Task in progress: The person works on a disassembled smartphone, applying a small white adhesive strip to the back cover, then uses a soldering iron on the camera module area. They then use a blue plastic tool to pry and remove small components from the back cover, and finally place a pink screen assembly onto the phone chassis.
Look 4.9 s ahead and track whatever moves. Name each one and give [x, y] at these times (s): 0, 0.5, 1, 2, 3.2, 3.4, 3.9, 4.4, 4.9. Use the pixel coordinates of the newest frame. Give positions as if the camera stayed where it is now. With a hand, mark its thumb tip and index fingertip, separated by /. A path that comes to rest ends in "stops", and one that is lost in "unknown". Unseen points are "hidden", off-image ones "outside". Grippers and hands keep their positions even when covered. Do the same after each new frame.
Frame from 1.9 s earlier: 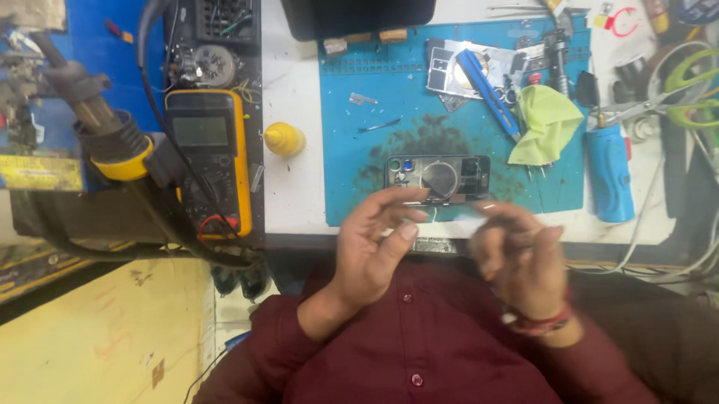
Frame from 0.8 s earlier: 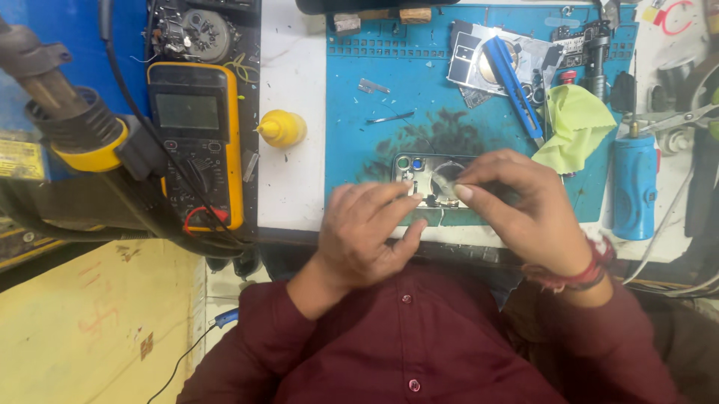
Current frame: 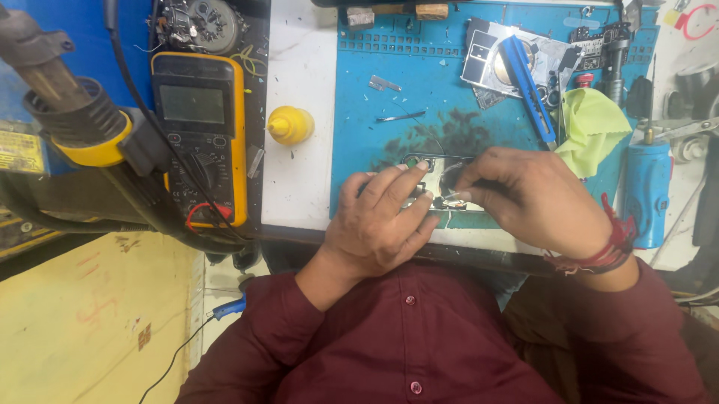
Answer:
dark phone back cover with charging coil: [453, 182] [453, 182] [453, 182] [453, 182] [453, 182] [453, 182] [453, 182] [462, 219] [432, 223]
small white adhesive strip: [454, 200] [440, 210] [441, 235] hidden hidden hidden hidden hidden hidden
left hand: [434, 218]/[426, 193] [428, 230]/[421, 207] [433, 251]/[426, 229] [442, 285]/[435, 263] [446, 299]/[439, 279] [446, 301]/[438, 282] [448, 313]/[441, 291] [445, 353]/[444, 337] [477, 364]/[472, 318]
right hand: [469, 194]/[463, 183] [449, 205]/[447, 194] [450, 229]/[456, 220] [444, 242]/[478, 216] [458, 279]/[486, 241] [464, 283]/[486, 244] [487, 297]/[496, 268] [492, 334]/[510, 286] [511, 367]/[509, 347]

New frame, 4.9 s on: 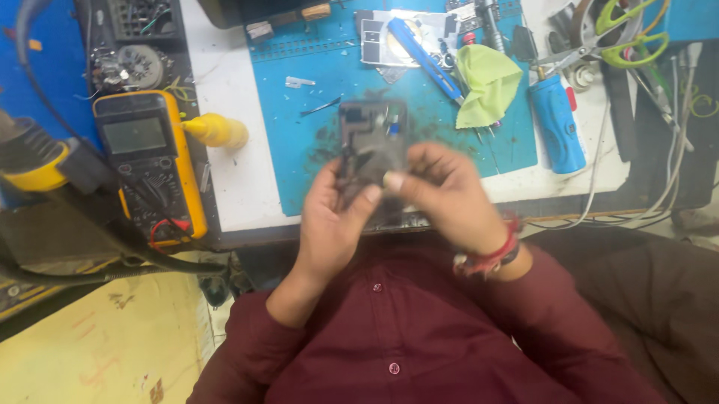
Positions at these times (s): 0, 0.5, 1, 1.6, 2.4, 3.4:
green-handled screwdriver: hidden hidden hidden [436, 163] [428, 162] [531, 164]
left hand: [370, 191]/[359, 156] [364, 168]/[360, 152] [362, 152]/[357, 145] [359, 133]/[357, 129] [355, 130]/[354, 124] [357, 127]/[353, 120]
right hand: [397, 182]/[396, 171] [654, 83]/[673, 71] [656, 150]/[677, 144] [433, 162]/[442, 156] [422, 158]/[430, 152] [532, 147]/[540, 140]

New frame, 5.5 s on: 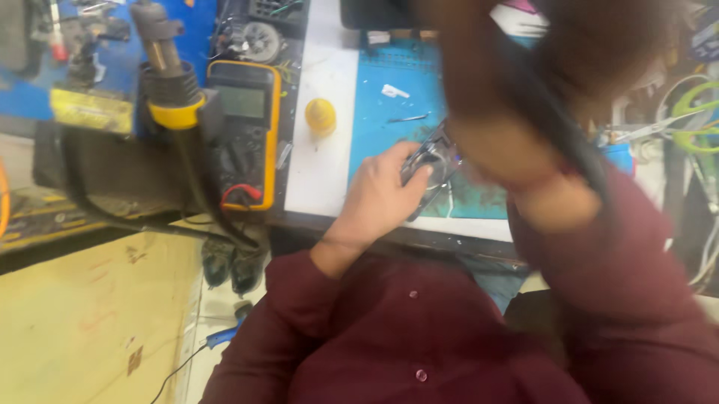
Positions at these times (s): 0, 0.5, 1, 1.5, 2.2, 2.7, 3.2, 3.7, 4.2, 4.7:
dark phone back cover with charging coil: [430, 171] [449, 150] [454, 124] [452, 119] [451, 118] [452, 119] [451, 117] [451, 124] [451, 125] [454, 130]
gray corded soldering iron: [537, 95] [520, 207] [518, 181] [511, 173] [510, 171] [511, 172] [512, 172] [513, 181] stops
left hand: [428, 167]/[422, 150] [444, 149]/[440, 136] [447, 128]/[446, 116] [444, 123]/[443, 110] [443, 122]/[442, 109] [443, 122]/[441, 109] [442, 121]/[441, 108] [442, 129]/[441, 116] [443, 129]/[441, 115] unknown
right hand: [555, 44]/[596, 2] [516, 198]/[524, 185] [497, 164]/[508, 160] [495, 156]/[504, 154] [493, 155]/[503, 153] [496, 156]/[505, 155] [497, 158]/[507, 159] [498, 166]/[508, 167] stops

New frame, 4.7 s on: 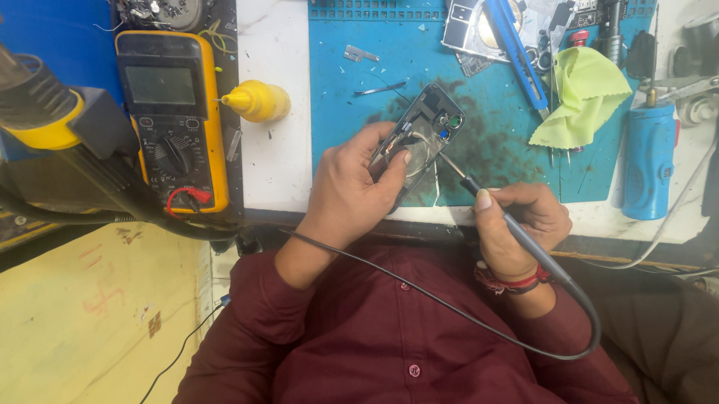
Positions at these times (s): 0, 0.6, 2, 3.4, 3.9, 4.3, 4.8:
dark phone back cover with charging coil: [418, 155] [421, 167] [436, 191] [411, 159] [408, 158] [407, 157] [402, 154]
gray corded soldering iron: [502, 214] [488, 195] [512, 219] [479, 224] stops
right hand: [488, 192]/[498, 194] [452, 168]/[472, 158] [471, 193]/[506, 198] [461, 205]/[466, 191] [460, 205]/[466, 193] stops

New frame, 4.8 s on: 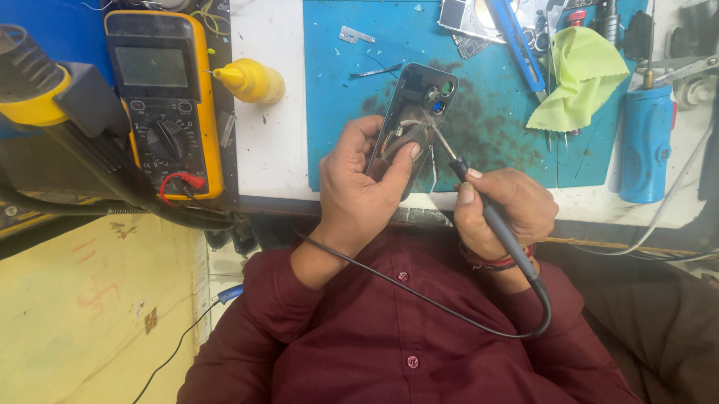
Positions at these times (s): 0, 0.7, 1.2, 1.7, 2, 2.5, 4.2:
dark phone back cover with charging coil: [409, 130] [407, 129] [420, 140] [419, 137] [431, 137] [421, 145] [421, 145]
gray corded soldering iron: [484, 201] [517, 193] [492, 175] [547, 164] [561, 179] [483, 245] hidden
left hand: [413, 146]/[395, 121] [412, 147]/[394, 121] [424, 165]/[406, 142] [425, 162]/[408, 135] [438, 163]/[426, 123] [438, 223]/[442, 190] [291, 251]/[315, 206]
right hand: [468, 184]/[474, 172] [490, 173]/[503, 151] [451, 143]/[474, 137] [507, 142]/[541, 143] [531, 159]/[558, 158] [454, 239]/[472, 226] unknown

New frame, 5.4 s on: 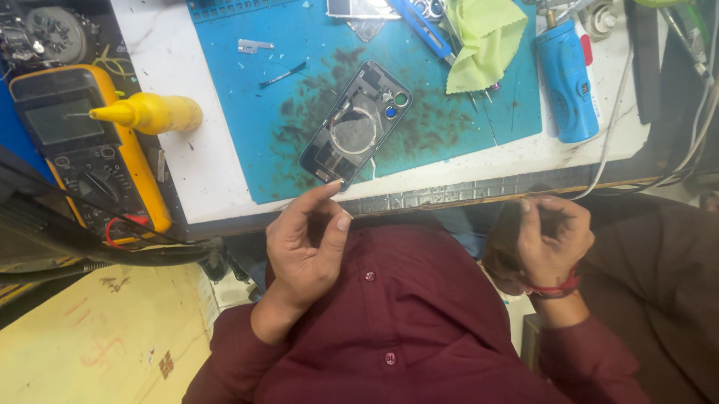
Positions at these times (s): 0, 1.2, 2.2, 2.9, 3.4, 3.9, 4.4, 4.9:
dark phone back cover with charging coil: [356, 127] [356, 127] [359, 121] [353, 110] [355, 103] stops
left hand: [345, 216]/[336, 185] [338, 182]/[292, 136] [346, 160]/[302, 118] [338, 143]/[299, 91] [349, 140]/[322, 72] [357, 154]/[301, 78] [339, 164]/[278, 110] [334, 168]/[282, 116]
right hand: [525, 203]/[547, 202] [534, 193]/[531, 201] [339, 163]/[356, 74] [329, 137]/[343, 55] [332, 129]/[346, 48] [408, 91]/[415, 28] [364, 156]/[369, 118] [331, 214]/[326, 160]

